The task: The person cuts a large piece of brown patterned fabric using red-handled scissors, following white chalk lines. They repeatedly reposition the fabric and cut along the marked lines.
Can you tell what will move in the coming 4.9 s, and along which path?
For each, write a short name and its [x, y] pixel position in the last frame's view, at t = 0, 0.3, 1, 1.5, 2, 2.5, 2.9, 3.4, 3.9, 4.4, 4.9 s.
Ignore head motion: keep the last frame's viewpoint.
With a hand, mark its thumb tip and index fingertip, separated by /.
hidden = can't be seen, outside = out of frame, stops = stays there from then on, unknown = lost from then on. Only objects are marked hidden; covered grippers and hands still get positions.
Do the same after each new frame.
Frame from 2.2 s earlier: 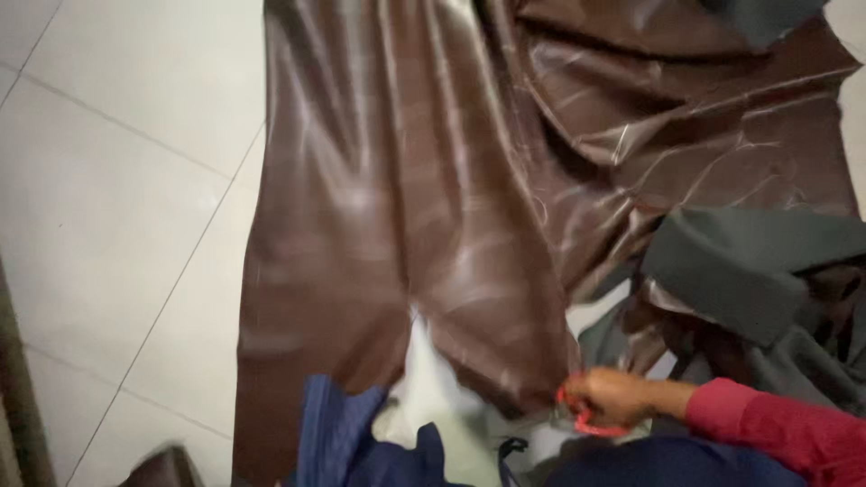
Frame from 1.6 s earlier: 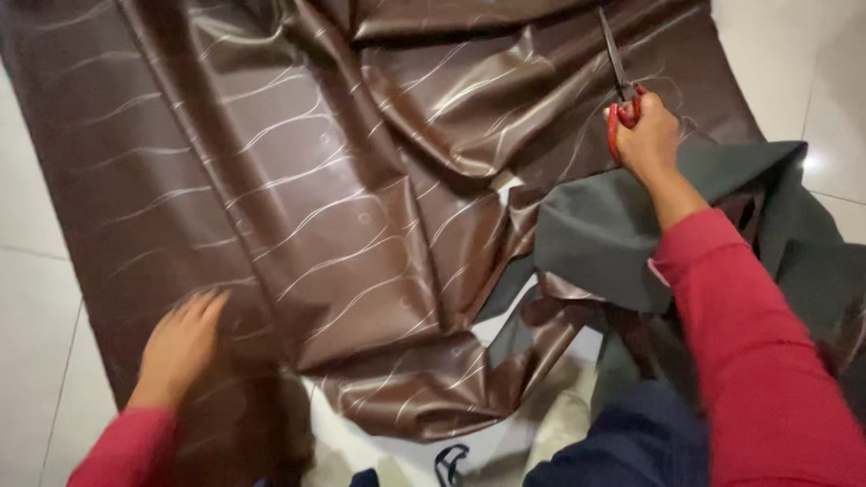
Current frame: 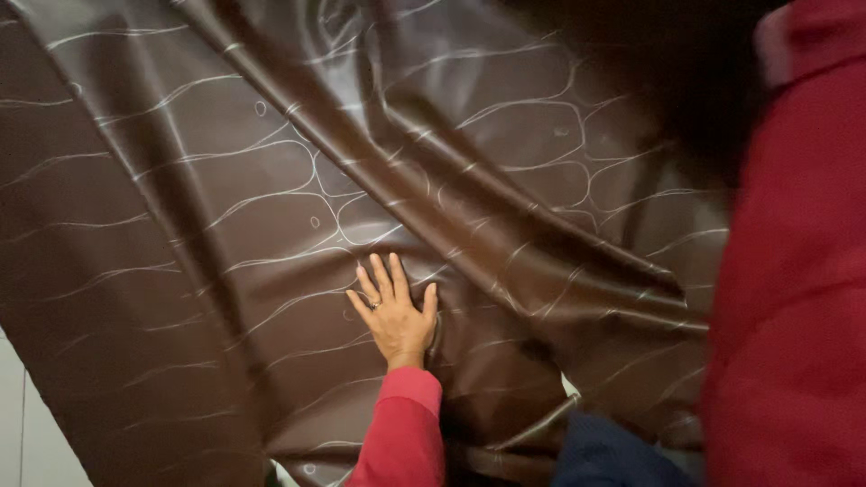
red-handled scissors: hidden [649, 120] [719, 182] [679, 238] [499, 443] outside outside [393, 469] [354, 418] [351, 417] [330, 425]
large brown chalk-marked fabric sheet: [392, 216] [419, 226] [474, 266] [427, 255] [388, 325] [407, 324] [378, 359] [377, 359] [369, 361] [370, 360] [362, 359]
left hand: [433, 284]/[390, 254] [428, 285]/[384, 255] [409, 277]/[364, 244] [485, 203]/[434, 161] outside/[194, 436] outside/[308, 481] outside/[320, 484] [330, 472]/[322, 473] [326, 483]/[316, 485] [315, 478]/[307, 484] [288, 475]/[293, 479]

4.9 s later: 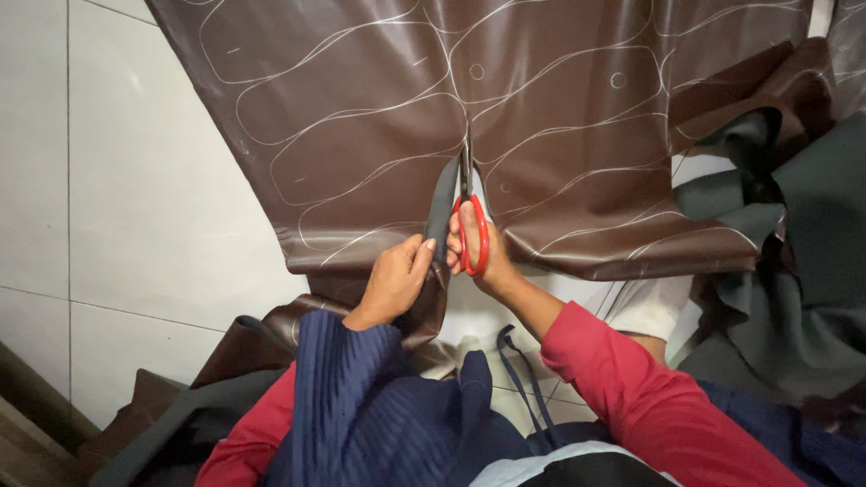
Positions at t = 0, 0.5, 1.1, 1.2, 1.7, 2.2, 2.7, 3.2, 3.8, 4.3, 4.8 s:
red-handled scissors: [468, 200] [461, 197] [481, 180] [480, 176] [494, 177] [499, 172] [475, 149] [470, 157] [473, 155] [479, 123] [485, 119]
large brown chalk-marked fabric sheet: [528, 106] [529, 108] [531, 120] [531, 122] [533, 127] [531, 123] [531, 118] [532, 117] [529, 113] [532, 110] [535, 106]
left hand: [431, 242]/[427, 256] [416, 241]/[405, 257] [422, 251]/[407, 266] [422, 252]/[409, 267] [418, 254]/[405, 270] [419, 258]/[404, 273] [446, 272]/[429, 280] [437, 272]/[421, 280] [434, 272]/[417, 282] [436, 277]/[420, 287] [438, 281]/[422, 289]
right hand: [468, 204]/[453, 231] [462, 205]/[446, 233] [482, 185]/[472, 215] [485, 181]/[472, 213] [497, 183]/[495, 216] [496, 186]/[504, 211] [477, 156]/[472, 193] [471, 161]/[460, 198] [471, 162]/[469, 194] [480, 127]/[477, 167] [487, 126]/[489, 163]

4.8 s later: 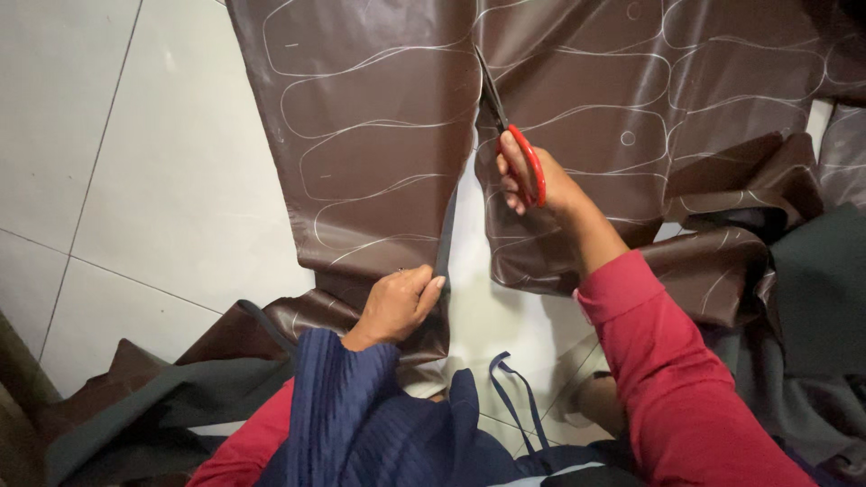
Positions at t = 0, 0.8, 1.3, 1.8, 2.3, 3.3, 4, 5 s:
red-handled scissors: [505, 127] [516, 97] [491, 83] [477, 95] [464, 107] [462, 104] [489, 66] [507, 79]
large brown chalk-marked fabric sheet: [555, 119] [562, 96] [560, 93] [555, 105] [552, 113] [554, 112] [561, 105] [572, 101]
left hand: [440, 281]/[423, 288] [440, 279]/[422, 287] [428, 278]/[411, 291] [405, 276]/[397, 289] [375, 271]/[376, 284] [369, 271]/[375, 279] [371, 272]/[374, 285] [369, 280]/[370, 297]
right hand: [506, 133]/[503, 171] [514, 101]/[527, 144] [496, 83]/[491, 131] [484, 96]/[462, 138] [464, 106]/[434, 139] [465, 103]/[442, 137] [499, 67]/[482, 117] [506, 86]/[520, 130]

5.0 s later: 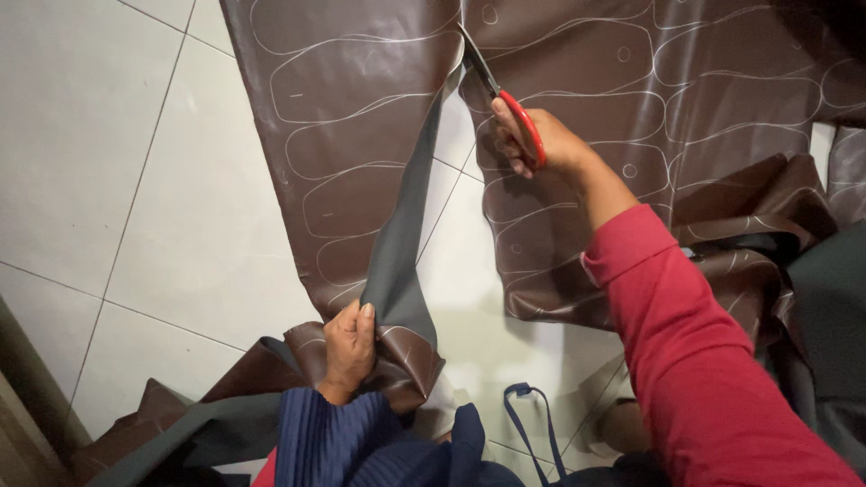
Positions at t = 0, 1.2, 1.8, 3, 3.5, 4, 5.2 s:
red-handled scissors: [497, 93] [483, 84] [494, 81] [514, 42] [517, 17] [518, 35] [751, 191]
large brown chalk-marked fabric sheet: [566, 111] [568, 129] [575, 122] [604, 95] [618, 77] [623, 80] [596, 45]
left hand: [369, 306]/[372, 323] [379, 319]/[381, 332] [381, 319]/[383, 331] [398, 327]/[386, 342] [408, 328]/[393, 345] [393, 328]/[387, 339] [576, 180]/[561, 133]
right hand: [496, 100]/[514, 144] [484, 80]/[469, 126] [491, 79]/[489, 125] [515, 42]/[516, 94] [518, 19]/[517, 68] [509, 42]/[521, 87] [729, 219]/[768, 206]

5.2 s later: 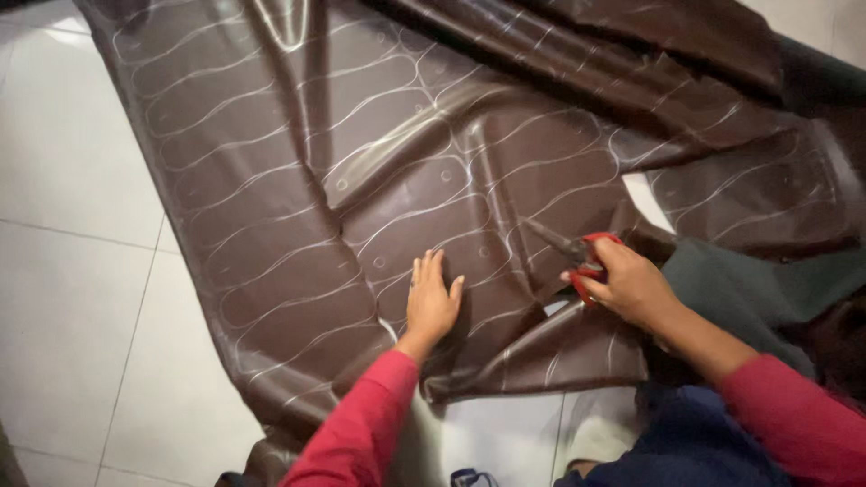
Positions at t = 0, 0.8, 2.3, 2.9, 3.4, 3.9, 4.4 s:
red-handled scissors: [579, 252] [528, 135] [721, 282] [792, 313] [595, 216] [596, 306] [598, 394]
large brown chalk-marked fabric sheet: [433, 189] [457, 194] [471, 223] [463, 248] [488, 262] [483, 274] [484, 286]
left hand: [460, 280]/[437, 250] [411, 162]/[382, 131] [424, 376]/[419, 349] [531, 433]/[479, 389] [457, 263]/[411, 236] [429, 232]/[385, 213] [551, 380]/[530, 369]
right hand: [573, 278]/[599, 259] [528, 152]/[540, 123] [699, 281]/[728, 263] [777, 337]/[809, 333] [595, 236]/[606, 188] unknown

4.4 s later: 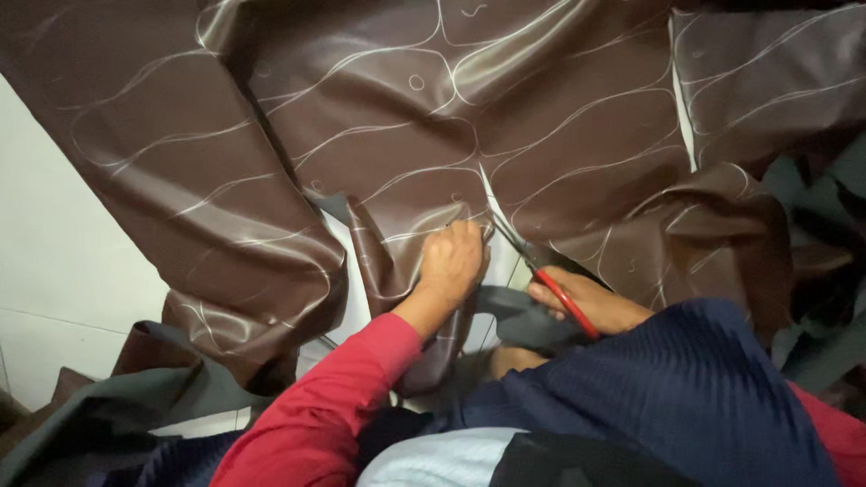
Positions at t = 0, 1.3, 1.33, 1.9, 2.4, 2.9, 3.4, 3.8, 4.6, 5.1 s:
red-handled scissors: [534, 265] [516, 215] [517, 215] [519, 212] [522, 211] [518, 195] [517, 180] [512, 170] [500, 150] [498, 153]
large brown chalk-marked fabric sheet: [433, 135] [443, 152] stops
left hand: [491, 248]/[472, 235] [509, 274]/[490, 276] [510, 275]/[491, 277] [509, 274]/[491, 278] [509, 275]/[491, 279] [510, 280]/[490, 283] [508, 281]/[490, 283] [501, 284]/[482, 283] [508, 284]/[488, 282] [509, 286]/[488, 284]
right hand: [531, 285]/[536, 297] [514, 217]/[511, 251] [514, 217]/[511, 251] [513, 214]/[517, 250] [518, 214]/[524, 253] [514, 199]/[519, 235] [516, 186]/[529, 226] [510, 175]/[522, 215] [497, 154]/[506, 197] [493, 159]/[504, 203]

